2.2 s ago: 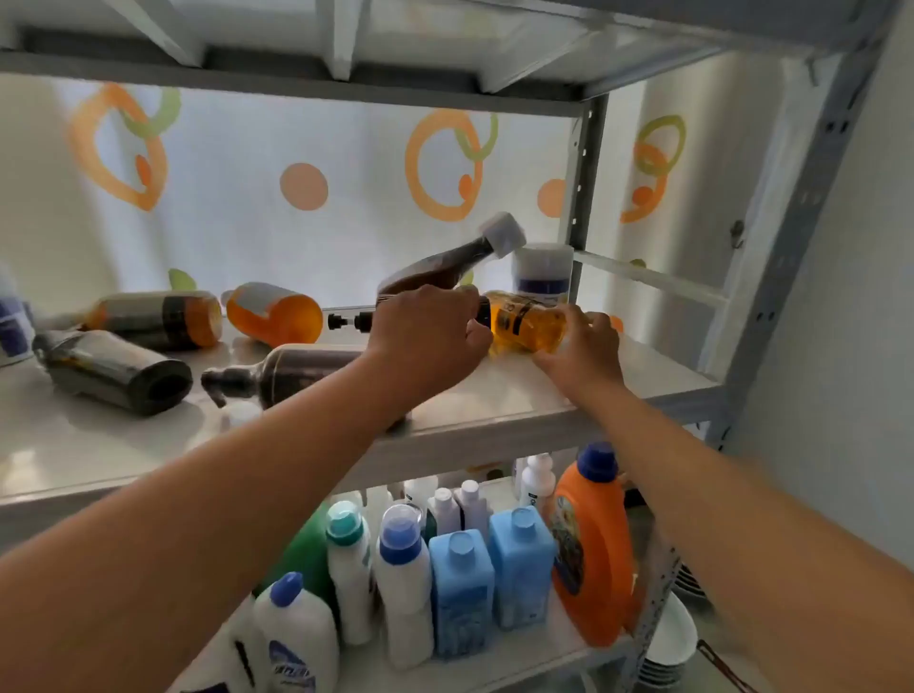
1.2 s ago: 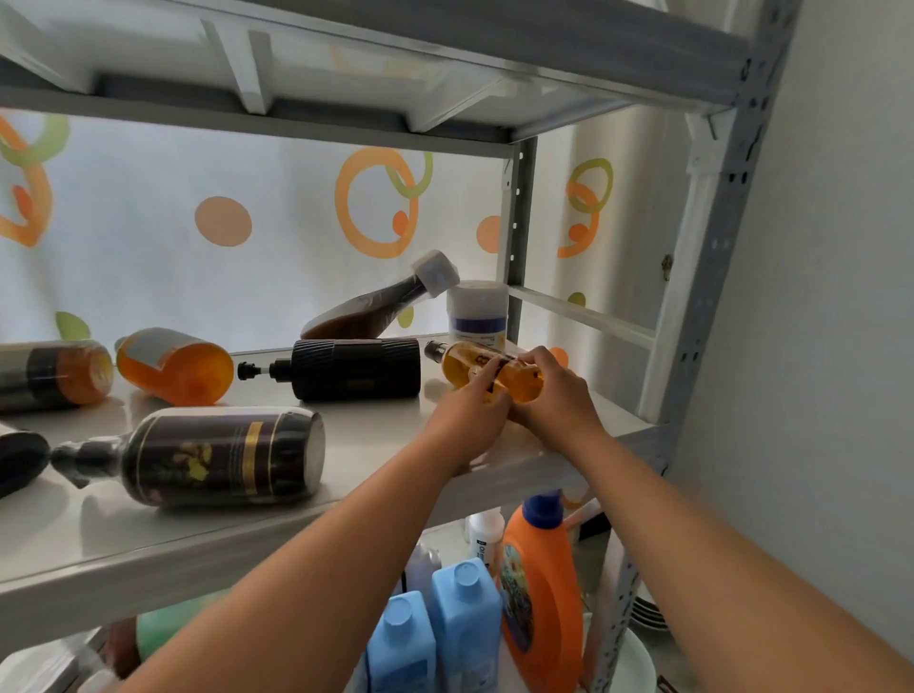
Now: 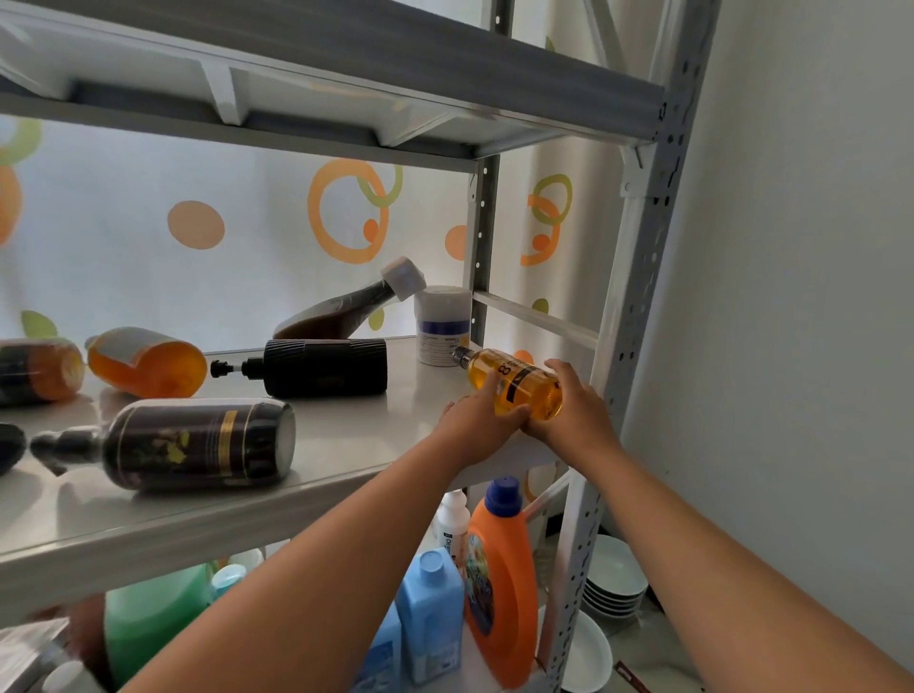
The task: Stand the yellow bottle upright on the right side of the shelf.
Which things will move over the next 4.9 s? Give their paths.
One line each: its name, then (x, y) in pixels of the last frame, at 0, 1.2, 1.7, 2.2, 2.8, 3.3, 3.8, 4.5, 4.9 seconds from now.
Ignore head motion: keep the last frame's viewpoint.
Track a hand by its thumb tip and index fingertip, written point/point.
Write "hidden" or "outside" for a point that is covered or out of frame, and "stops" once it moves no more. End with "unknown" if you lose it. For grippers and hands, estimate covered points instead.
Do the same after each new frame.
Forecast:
yellow bottle with black cap: (511, 383) (529, 391) stops
yellow bottle with black cap: hidden outside outside outside outside outside outside (191, 324) (399, 342)
left hand: (532, 404)/(494, 364) (174, 329)/(184, 315) outside outside outside outside outside (30, 327)/(71, 386) (345, 344)/(357, 385)
right hand: (511, 407)/(544, 356) (187, 363)/(219, 310) outside outside outside outside outside (126, 300)/(209, 287) (375, 327)/(423, 320)

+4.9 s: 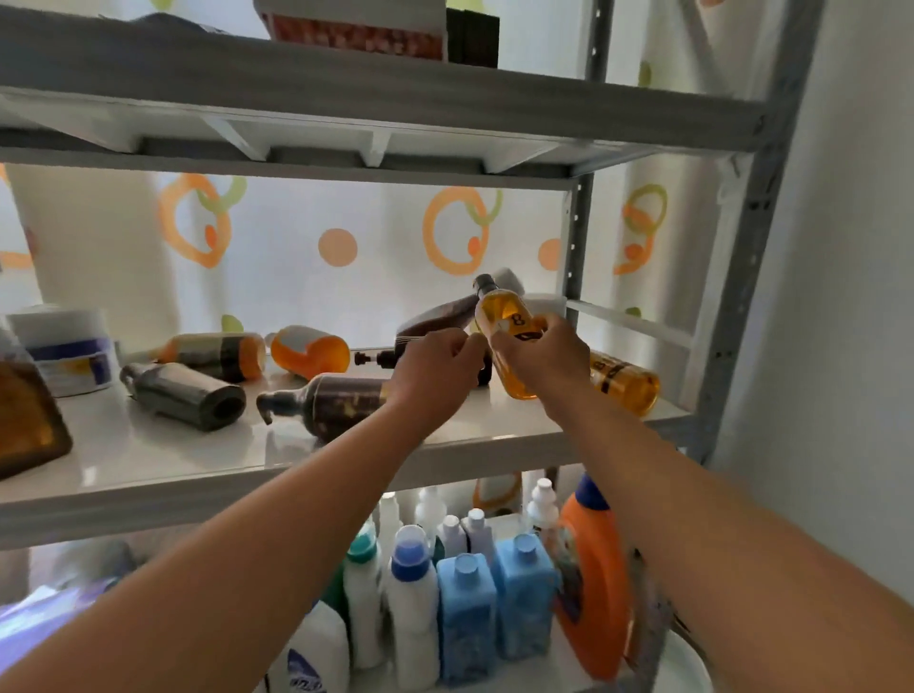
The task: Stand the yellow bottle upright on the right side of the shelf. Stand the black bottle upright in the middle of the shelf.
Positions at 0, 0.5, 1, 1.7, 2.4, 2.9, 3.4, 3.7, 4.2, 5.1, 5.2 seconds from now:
yellow bottle with black cap: (508, 336) (568, 348) (575, 350) stops
black ribbed pump bottle: (404, 356) (404, 356) (404, 356) (404, 356) (404, 356) (432, 359) (439, 360) (442, 362) (450, 376) (494, 378) (500, 376)
left hand: (474, 332)/(481, 364) (532, 372)/(535, 388) (545, 371)/(552, 381) (538, 377)/(552, 392) (462, 331)/(471, 337) (410, 327)/(409, 329) (424, 349)/(424, 349) (424, 344)/(422, 342) (432, 339)/(430, 337) (502, 376)/(492, 357) (513, 382)/(491, 356)
right hand: (495, 320)/(530, 316) (544, 371)/(589, 344) (548, 386)/(596, 349) (557, 382)/(613, 350) (470, 375)/(487, 351) (441, 380)/(459, 323) (447, 377)/(458, 335) (444, 382)/(465, 344) (444, 394)/(473, 348) (487, 409)/(524, 363) (491, 402)/(528, 359)

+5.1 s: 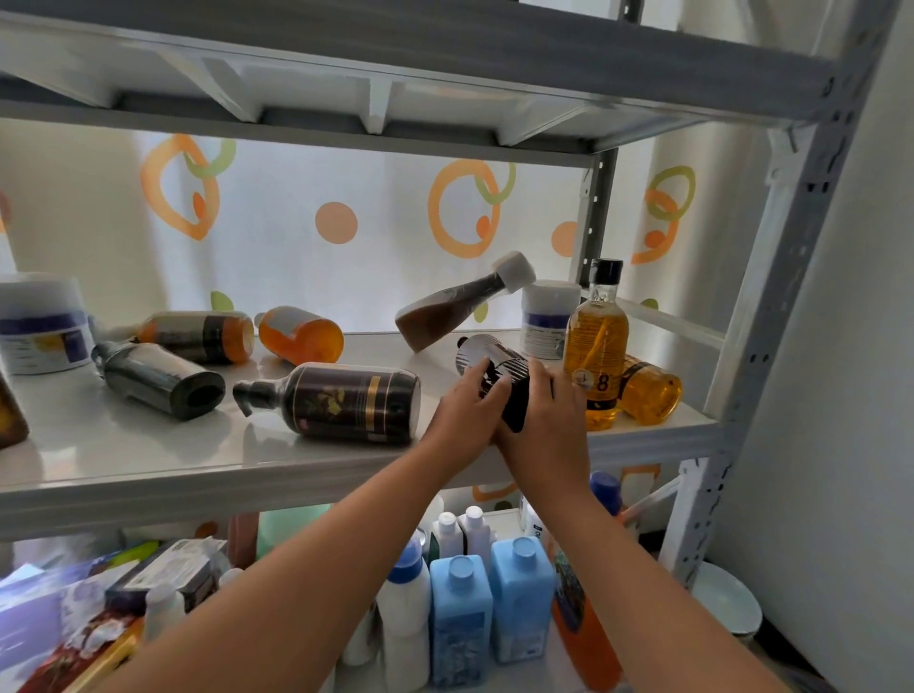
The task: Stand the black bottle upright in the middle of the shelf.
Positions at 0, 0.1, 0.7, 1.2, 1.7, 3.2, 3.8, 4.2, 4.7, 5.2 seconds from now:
black ribbed pump bottle: (498, 376) (506, 374) (505, 377) (508, 377) (513, 377) (479, 383) stops
brown pump bottle with gold-striped label: (343, 403) (343, 403) (343, 403) (343, 403) (343, 403) (327, 408) (387, 394) (414, 385) (438, 381) (445, 385)
left hand: (508, 373)/(497, 350) (520, 381)/(496, 349) (521, 398)/(490, 355) (516, 400)/(494, 356) (518, 401)/(496, 359) (323, 393)/(323, 416) (399, 402)/(373, 394) (443, 408)/(397, 363) (455, 400)/(415, 350) (454, 399)/(429, 353)
right hand: (489, 409)/(533, 359) (495, 402)/(538, 355) (499, 408)/(542, 359) (501, 411)/(540, 360) (504, 417)/(540, 364) (374, 438)/(378, 368) (394, 414)/(429, 352) (416, 406)/(455, 351) (423, 407)/(476, 367) (432, 413)/(485, 382)

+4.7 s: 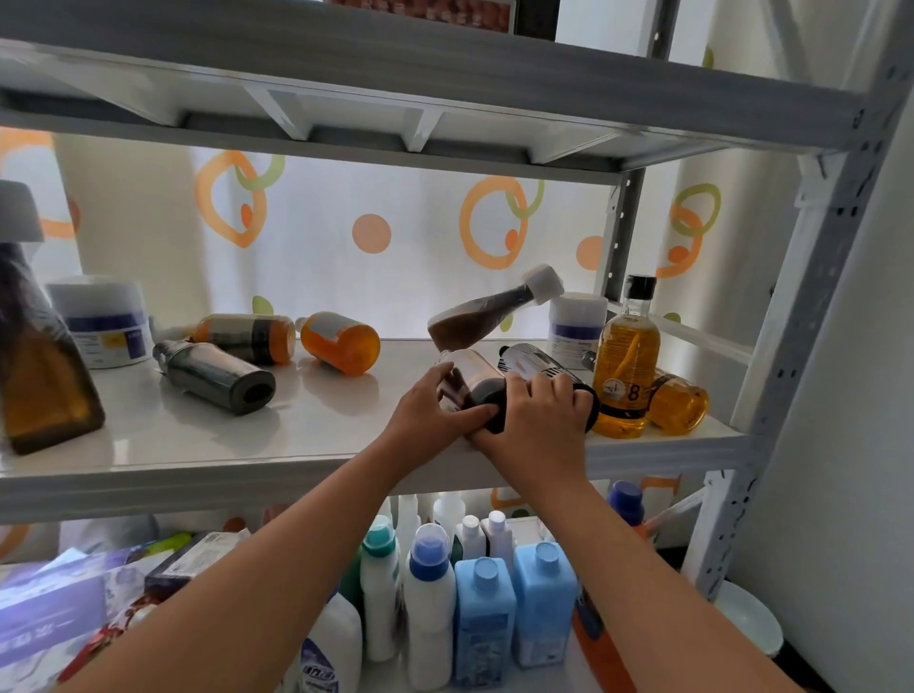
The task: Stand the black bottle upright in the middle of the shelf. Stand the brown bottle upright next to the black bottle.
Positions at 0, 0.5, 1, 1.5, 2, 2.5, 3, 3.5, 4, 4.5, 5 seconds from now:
brown pump bottle with gold-striped label: (478, 386) (485, 390) (496, 395) (494, 395) (498, 394) (493, 395) (481, 393) stops
dark green bottle with pale label: (216, 376) (216, 376) (216, 376) (216, 376) (216, 376) (216, 376) (216, 376) (216, 376) (218, 371) (266, 380) (324, 396)
left hand: (493, 405)/(454, 356) (493, 403)/(467, 360) (503, 414)/(479, 357) (505, 412)/(482, 360) (497, 412)/(480, 370) (494, 400)/(470, 359) (361, 359)/(363, 349) (239, 363)/(235, 353) (216, 370)/(205, 353) (244, 380)/(247, 368) (281, 379)/(286, 386)
right hand: (464, 409)/(513, 374) (473, 415)/(521, 389) (541, 422)/(557, 372) (539, 427)/(553, 379) (539, 441)/(555, 390) (516, 429)/(531, 380) (401, 423)/(404, 387) (256, 405)/(265, 368) (218, 399)/(236, 376) (254, 411)/(278, 381) (302, 433)/(329, 387)

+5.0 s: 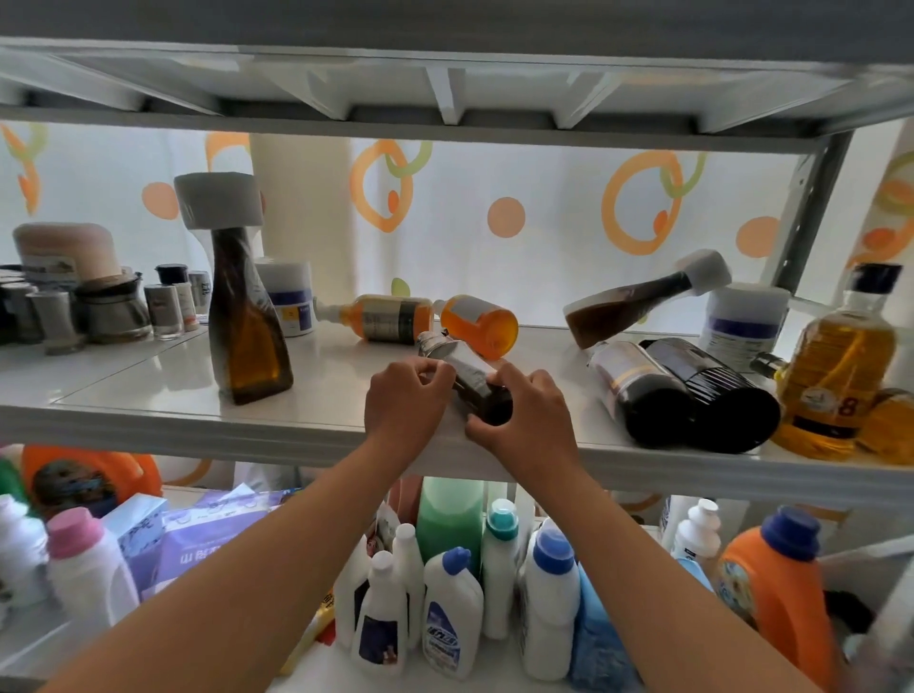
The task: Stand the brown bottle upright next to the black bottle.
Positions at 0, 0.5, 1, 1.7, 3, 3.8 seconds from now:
dark green bottle with pale label: (470, 377) (514, 384) (522, 384) (539, 381) (554, 382) hidden
left hand: (442, 358)/(442, 365) (495, 361)/(495, 359) (551, 406)/(540, 362) (563, 427)/(555, 354) (549, 415)/(554, 364) (455, 321)/(465, 318)
right hand: (462, 412)/(486, 370) (514, 380)/(537, 376) (559, 368)/(558, 375) (544, 391)/(566, 375) (548, 386)/(555, 368) (456, 329)/(477, 308)

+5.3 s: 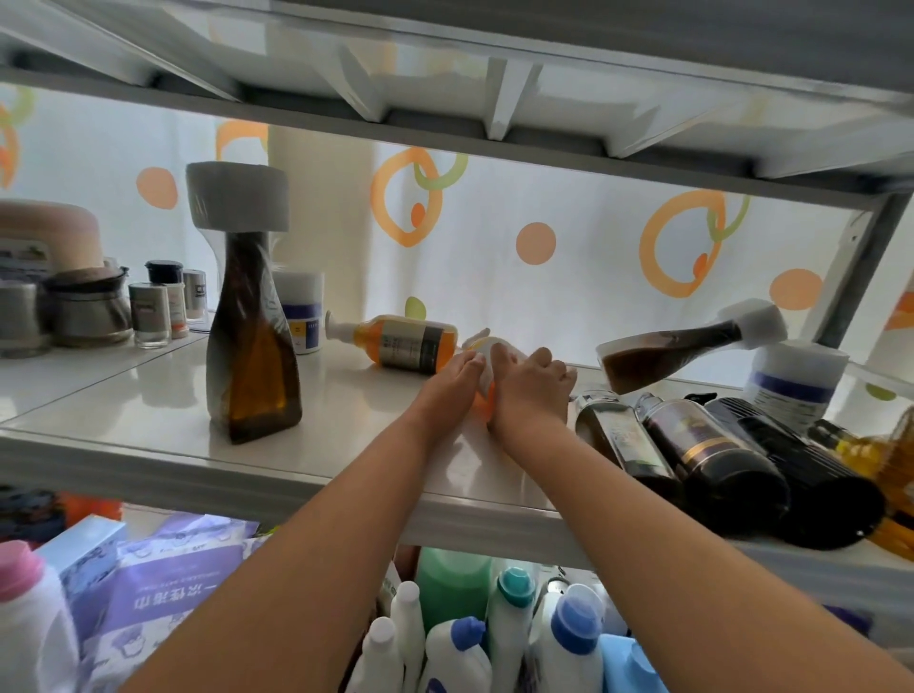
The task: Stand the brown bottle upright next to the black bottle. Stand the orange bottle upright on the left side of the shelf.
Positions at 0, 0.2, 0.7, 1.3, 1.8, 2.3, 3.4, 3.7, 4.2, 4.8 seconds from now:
orange bottle with white label: (488, 372) (491, 382) (494, 390) (500, 407) (506, 413) (538, 429) (553, 462) stops
left hand: (490, 351)/(499, 357) (479, 349)/(498, 347) (459, 354)/(488, 353) (491, 377)/(480, 379) (502, 366)/(491, 391) (513, 384)/(534, 415) (451, 364)/(463, 379) (440, 327)/(441, 344) (390, 327)/(395, 329) (369, 331)/(374, 338)
right hand: (502, 392)/(503, 352) (495, 405)/(486, 361) (468, 393)/(520, 371) (486, 431)/(495, 370) (492, 444)/(503, 377) (522, 471)/(517, 397) (497, 407)/(513, 357) (471, 365)/(477, 327) (428, 358)/(430, 326) (422, 370)/(434, 342)

